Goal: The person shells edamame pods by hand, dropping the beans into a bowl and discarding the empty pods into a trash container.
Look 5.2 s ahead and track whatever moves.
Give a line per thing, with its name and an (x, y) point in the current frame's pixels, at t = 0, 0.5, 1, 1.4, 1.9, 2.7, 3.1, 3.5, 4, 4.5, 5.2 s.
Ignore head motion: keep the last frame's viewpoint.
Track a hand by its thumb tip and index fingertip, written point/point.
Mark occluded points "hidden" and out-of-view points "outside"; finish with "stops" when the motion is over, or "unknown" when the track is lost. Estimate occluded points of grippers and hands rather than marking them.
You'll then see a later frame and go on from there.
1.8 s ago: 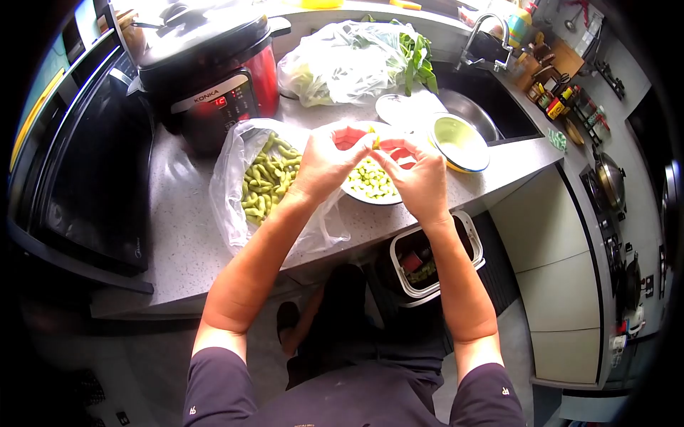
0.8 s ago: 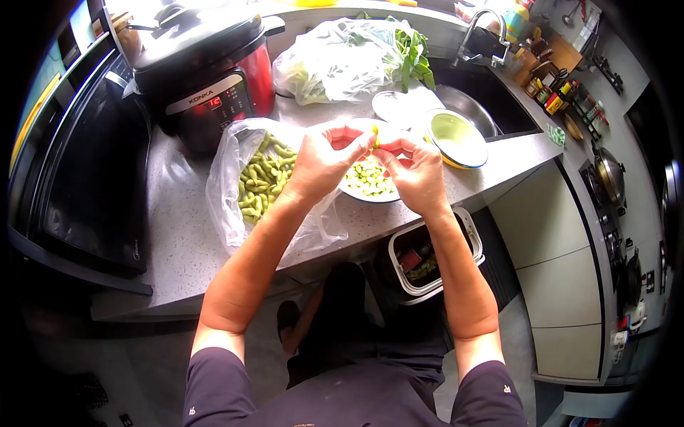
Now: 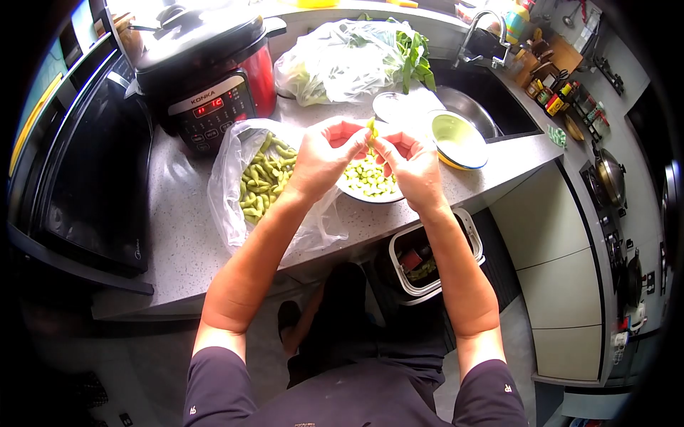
left hand: (371, 134)/(369, 134) (371, 137)/(373, 137) (361, 133)/(364, 133) (362, 138)/(365, 132) (378, 153)/(375, 142) (350, 125)/(359, 123) (314, 127)/(325, 132) (312, 109)/(319, 121) (238, 107)/(244, 119) (289, 165)/(291, 158) (354, 142)/(364, 140)
right hand: (377, 142)/(374, 144) (381, 138)/(374, 138) (372, 142)/(371, 134) (375, 140)/(372, 136) (387, 142)/(385, 136) (463, 230)/(463, 218) (471, 246)/(469, 230) outside (342, 378)/(318, 378) (317, 311)/(300, 314) (377, 144)/(374, 131)

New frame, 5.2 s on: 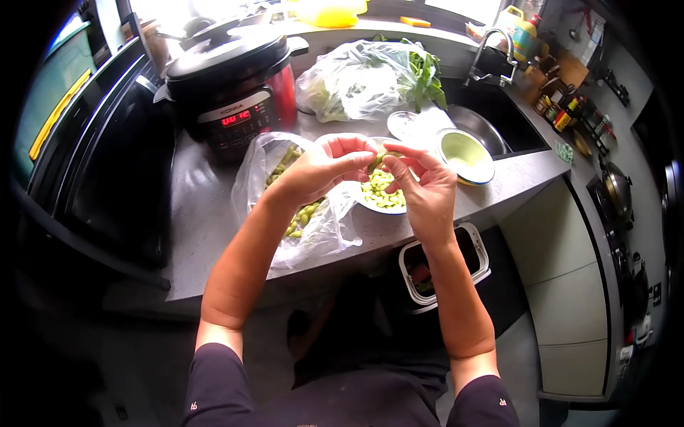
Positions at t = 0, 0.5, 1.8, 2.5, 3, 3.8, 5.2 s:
green edamame pod: (377, 160) (399, 151) (395, 153) (393, 153) (395, 165) stops
left hand: (369, 157)/(378, 155) (390, 159)/(390, 152) (395, 165)/(394, 164) (395, 169)/(393, 170) (391, 157)/(391, 150) (382, 145)/(379, 145) (369, 151)/(364, 153)
right hand: (389, 159)/(387, 147) (409, 152)/(410, 142) (399, 157)/(396, 145) (397, 157)/(394, 154) (397, 159)/(397, 155) (395, 150)/(395, 146) (413, 153)/(413, 154)

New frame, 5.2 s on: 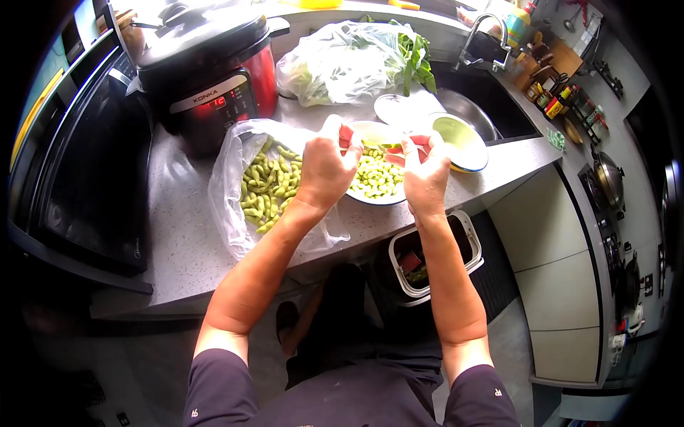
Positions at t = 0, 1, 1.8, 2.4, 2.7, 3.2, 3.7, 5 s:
green edamame pod: (383, 146) (363, 133) (386, 138) (376, 141) (369, 140) (367, 144) (372, 138) (375, 139)
left hand: (356, 137)/(351, 139) (357, 126)/(356, 125) (379, 146)/(371, 142) (371, 139)/(368, 146) (361, 135)/(357, 138) (363, 141)/(356, 137) (372, 142)/(367, 142) (372, 135)/(374, 142)
right hand: (404, 138)/(405, 139) (398, 145)/(387, 136) (394, 130)/(397, 123) (385, 137)/(388, 132) (384, 136)/(383, 130) (377, 145)/(375, 142) (384, 140)/(380, 138) (386, 141)/(379, 139)

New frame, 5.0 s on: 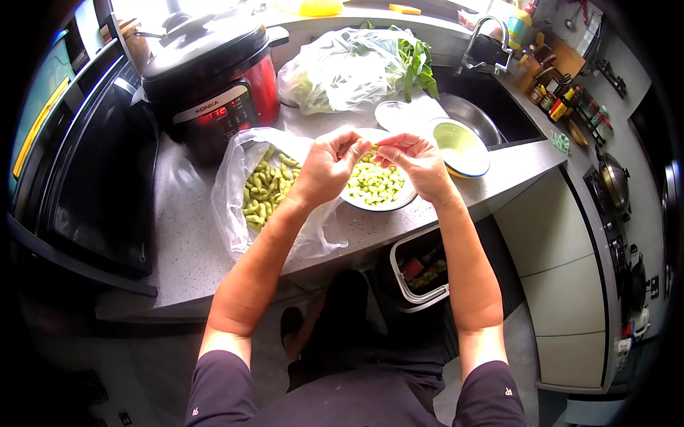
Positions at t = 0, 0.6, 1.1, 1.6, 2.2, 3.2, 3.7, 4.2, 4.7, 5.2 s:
green edamame pod: (372, 147) (358, 144) (349, 132) hidden hidden hidden hidden hidden hidden hidden
green edamame pod: hidden hidden hidden hidden hidden hidden hidden (297, 163) (303, 136) (343, 164)
clear plastic bag of edamame pods: (271, 192) (271, 192) (271, 192) (271, 192) (271, 192) (250, 196) (256, 210) (252, 201) (240, 205) (240, 205)
left hand: (369, 143)/(371, 149) (357, 141)/(353, 146) (342, 138)/(343, 133) (452, 259)/(452, 250) (243, 213)/(237, 184) (179, 165)/(194, 146) (212, 206)/(207, 194) (319, 218)/(299, 204) (257, 192)/(252, 186) (336, 178)/(335, 150)
right hand: (383, 149)/(377, 146) (375, 149)/(372, 140) (446, 170)/(441, 154) (494, 255)/(491, 247) (429, 230)/(416, 221) (269, 168)/(271, 157) (278, 189)/(273, 188) (318, 160)/(311, 159) (317, 140)/(322, 131) (369, 157)/(362, 156)

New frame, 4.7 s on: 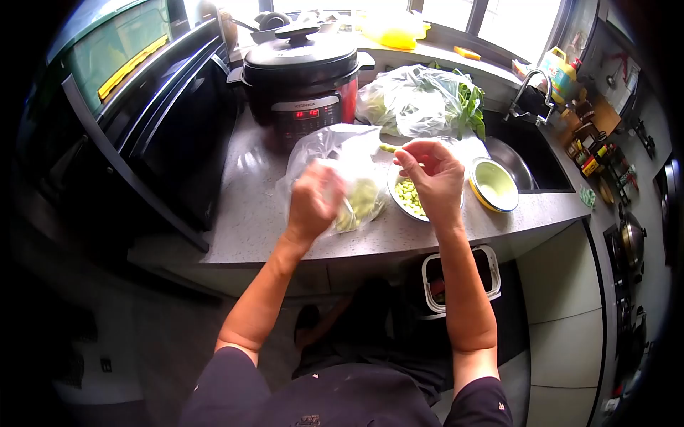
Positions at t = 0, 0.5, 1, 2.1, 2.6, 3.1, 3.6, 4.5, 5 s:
green edamame pod: (390, 148) (413, 174) hidden hidden hidden (458, 191) (461, 184) (448, 177) (452, 178)
clear plastic bag of edamame pods: (342, 179) (342, 179) (340, 188) (347, 199) (343, 195) stops
white bowl of shelled beans: (411, 189) (411, 189) (426, 188) (448, 196) (443, 192) stops
left hand: (340, 181)/(336, 177) (407, 183)/(409, 164) (386, 183)/(382, 184) (402, 229)/(409, 206) (400, 220)/(398, 199) (407, 212)/(399, 191) (424, 192)/(422, 183) (442, 188)/(445, 182) (446, 189)/(444, 184)
right hand: (400, 153)/(404, 148) (432, 173)/(427, 172) (459, 193)/(459, 188) (433, 191)/(443, 188) (449, 182)/(445, 181) (465, 183)/(460, 179) (468, 186)/(463, 177) (453, 179)/(452, 175) (457, 178)/(452, 171)

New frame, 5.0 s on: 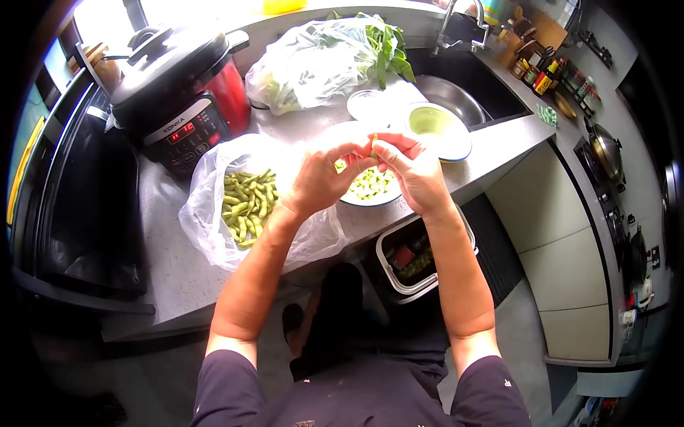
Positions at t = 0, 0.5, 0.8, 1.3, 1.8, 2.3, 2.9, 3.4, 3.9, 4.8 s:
green edamame pod: (373, 145) (370, 146) (369, 146) (372, 137) (356, 130) (362, 137) (362, 145) (364, 137) stops
left hand: (369, 161)/(366, 155) (366, 158)/(366, 155) (364, 154)/(366, 152) (364, 145)/(362, 132) (356, 138)/(359, 129) (359, 143)/(359, 139) (355, 138)/(355, 135) (356, 136)/(363, 128) (358, 139)/(365, 136) (360, 137)/(358, 130)
right hand: (378, 146)/(370, 136) (371, 139)/(366, 133) (377, 132)/(371, 127) (386, 136)/(379, 127) (371, 139)/(365, 126) (373, 146)/(365, 135) (369, 151)/(363, 139) (373, 144)/(368, 136) (365, 145)/(364, 138) (368, 134)/(364, 131)

